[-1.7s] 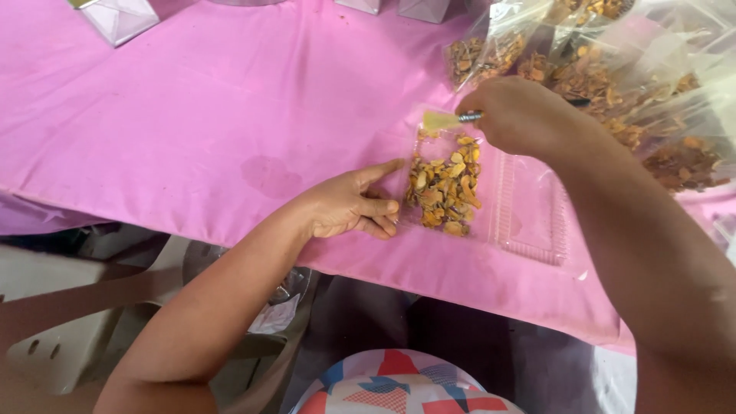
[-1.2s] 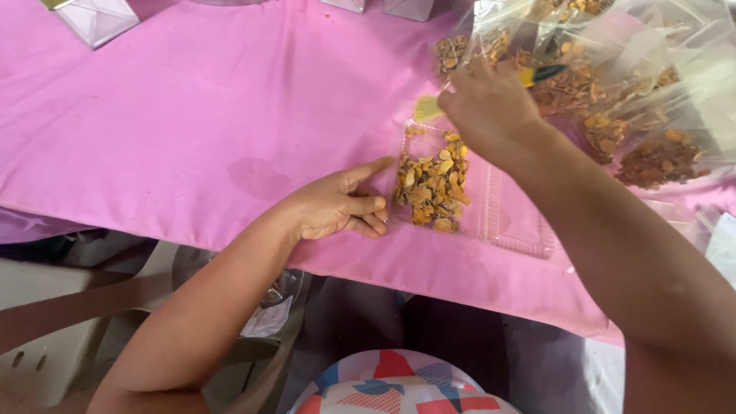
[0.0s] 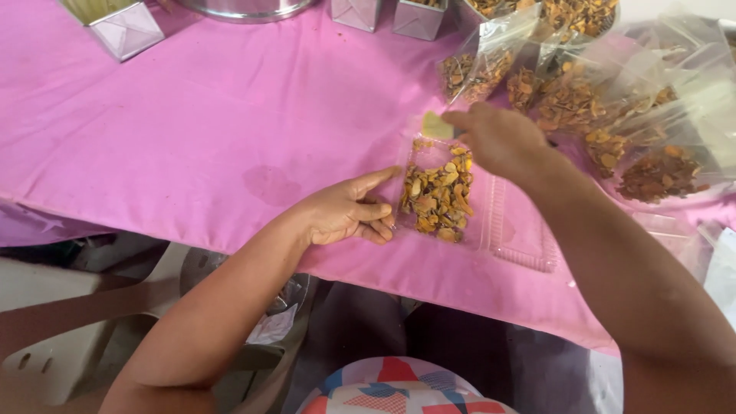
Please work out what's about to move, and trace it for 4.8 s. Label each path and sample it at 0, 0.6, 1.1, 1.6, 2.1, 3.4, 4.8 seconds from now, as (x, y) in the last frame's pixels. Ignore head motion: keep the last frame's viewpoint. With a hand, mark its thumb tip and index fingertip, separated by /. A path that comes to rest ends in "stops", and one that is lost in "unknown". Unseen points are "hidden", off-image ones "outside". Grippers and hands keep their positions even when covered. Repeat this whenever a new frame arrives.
yellow-handled paintbrush: (483, 132) (508, 157) (516, 140) (519, 136) (552, 159) (517, 152) (531, 150)
clear plastic clamshell container of dried slices: (475, 197) (476, 199) (483, 217) (479, 209) (517, 209) (520, 208) (523, 216)
left hand: (387, 212)/(392, 169) (391, 215)/(399, 172) (391, 211)/(401, 174) (389, 212)/(401, 191) (443, 230)/(437, 195) stops
right hand: (461, 137)/(441, 117) (520, 160)/(473, 158) (517, 149)/(494, 154) (510, 148)/(503, 158) (545, 159)/(539, 183) (511, 166)/(492, 168) (513, 159)/(503, 156)

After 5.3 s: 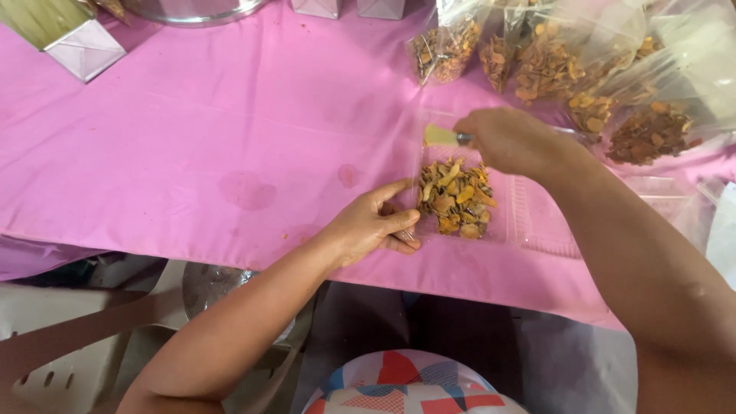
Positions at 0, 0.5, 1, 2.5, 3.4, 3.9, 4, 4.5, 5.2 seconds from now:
yellow-handled paintbrush: (485, 140) (483, 141) (509, 153) (508, 182) (562, 215) (613, 231) (621, 234) (597, 241) (509, 261)
clear plastic clamshell container of dried slices: (497, 186) (497, 184) (498, 187) (503, 190) (509, 200) stops
left hand: (419, 215)/(413, 179) (420, 216)/(406, 173) (419, 216)/(405, 175) (421, 217)/(410, 180) (400, 201)/(403, 158) (459, 229)/(460, 244) (457, 231)/(460, 246) (477, 173)/(485, 147) (480, 168)/(485, 155)
right hand: (483, 147)/(474, 139) (464, 149)/(452, 135) (493, 165)/(496, 161) (517, 177)/(507, 195) (563, 223)/(544, 200) (613, 236)/(601, 212) (622, 238)/(610, 214) (600, 233)/(594, 207) (519, 244)/(498, 229)

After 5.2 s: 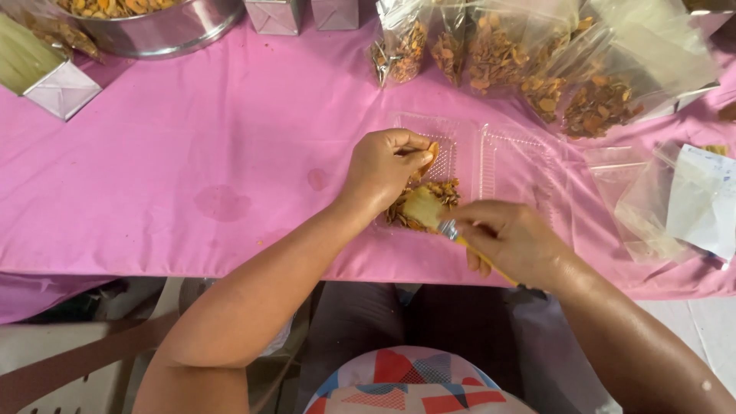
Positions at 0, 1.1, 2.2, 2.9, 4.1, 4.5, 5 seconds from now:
yellow-handled paintbrush: (466, 239) (566, 177) (653, 186) (515, 203) (515, 354) (581, 261) (574, 250)
long curved orange dried slice: (429, 158) (433, 127) (433, 138) stops
left hand: (430, 155)/(434, 143) (411, 132)/(423, 139) (412, 173)/(423, 188) (424, 173)/(425, 157) (401, 187)/(406, 198) (421, 212)/(420, 217) (413, 191)/(438, 194)
right hand: (473, 222)/(453, 211) (574, 160)/(556, 146) (662, 231)/(648, 154) (495, 185)/(478, 171) (548, 333)/(529, 322) (559, 261)/(554, 239) (545, 247)/(541, 223)

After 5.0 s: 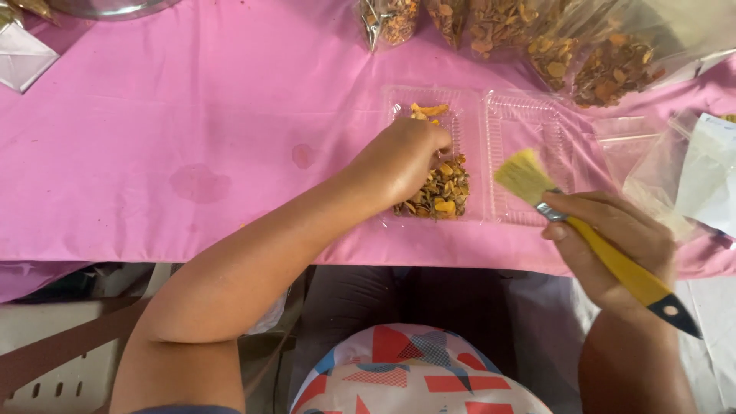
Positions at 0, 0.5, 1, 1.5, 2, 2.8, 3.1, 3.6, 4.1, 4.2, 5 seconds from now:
yellow-handled paintbrush: (581, 230) (503, 209) (569, 192) (563, 206) (550, 217) (572, 178) (511, 213) (547, 215) (543, 223) (547, 223) (549, 221)
pale yellow dried slice: hidden (438, 138) (421, 112) (422, 118) (422, 118) hidden hidden hidden hidden hidden hidden
small oval dried slice: hidden hidden hidden hidden hidden (449, 157) (439, 123) (429, 112) (423, 113) (423, 113) hidden
left hand: (408, 166)/(435, 169) (435, 148)/(443, 152) (424, 101)/(415, 112) (382, 172)/(398, 183) (387, 168)/(404, 179) (443, 172)/(458, 144) (434, 141)/(447, 111) (418, 112)/(424, 118) (397, 162)/(415, 169) (396, 162)/(414, 174) (419, 148)/(447, 154)
right hand: (550, 227)/(546, 201) (482, 204)/(473, 180) (549, 180)/(544, 160) (542, 194)/(536, 173) (529, 205)/(523, 185) (545, 175)/(535, 152) (492, 213)/(475, 196) (527, 208)/(515, 188) (523, 217)/(513, 194) stops

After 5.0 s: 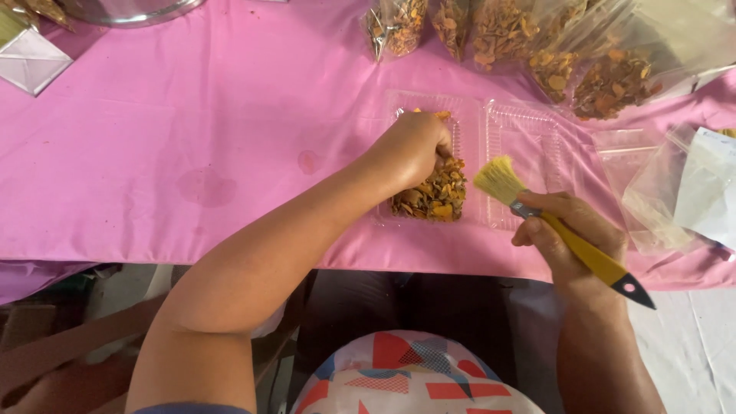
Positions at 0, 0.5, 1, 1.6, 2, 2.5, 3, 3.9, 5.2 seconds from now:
yellow-handled paintbrush: (553, 228) (494, 219) (542, 213) (548, 228) (562, 232) (564, 207) (534, 230) (559, 243) (537, 205)
bright yellow dried slice: hidden hidden hidden hidden hidden (460, 158) (433, 102) (419, 113) hidden
left hand: (424, 156)/(451, 162) (443, 155)/(451, 143) (395, 113)/(412, 113) (434, 206)/(440, 206) (429, 195)/(444, 195) (452, 164)/(456, 161) (418, 110)/(430, 109) (406, 176)/(423, 183) (440, 159)/(439, 148)
right hand: (526, 223)/(519, 202) (478, 214)/(469, 195) (516, 206)/(512, 185) (525, 216)/(520, 194) (538, 220)/(534, 198) (539, 196)/(532, 177) (508, 225)/(500, 205) (531, 238)/(529, 211) (516, 191)/(504, 172)

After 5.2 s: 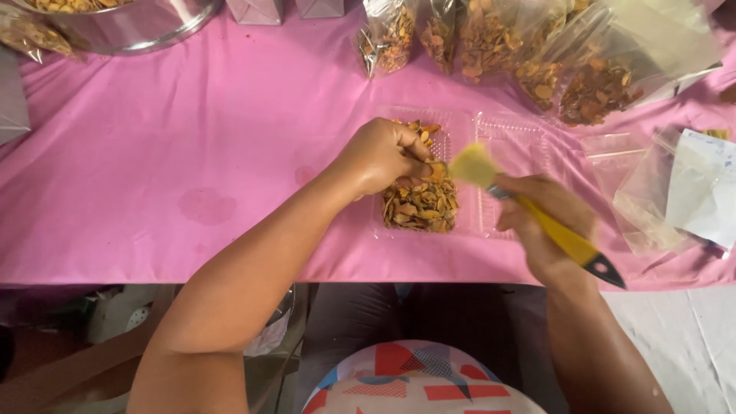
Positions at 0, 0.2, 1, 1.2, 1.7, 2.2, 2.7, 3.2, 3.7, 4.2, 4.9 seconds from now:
yellow-handled paintbrush: (529, 212) (531, 193) (563, 214) (555, 221) (557, 230) (511, 228) (539, 200) (523, 193) (536, 178) (560, 195) (549, 214)
broad orange dried slice: (436, 171) (439, 158) (432, 127) (427, 129) (413, 133) hidden hidden hidden hidden hidden hidden
round tan dried slice: hidden hidden hidden hidden hidden (433, 184) (429, 185) (426, 172) (426, 140) (417, 136) (405, 130)
left hand: (434, 170)/(433, 159) (436, 158)/(436, 151) (391, 132)/(409, 138) (412, 156)/(424, 177) (424, 195)/(434, 195) (433, 196)/(445, 190) (424, 190)/(433, 174) (430, 177)/(434, 165) (428, 143)/(433, 136) (389, 138)/(405, 145) (419, 197)/(421, 190)
right hand: (509, 199)/(496, 180) (519, 189)/(503, 168) (542, 206)/(533, 187) (534, 213)/(524, 194) (534, 224)/(525, 202) (491, 224)/(482, 207) (515, 190)/(508, 163) (498, 196)/(501, 178) (511, 167)/(518, 156) (540, 187)/(552, 173) (526, 205)/(534, 189)

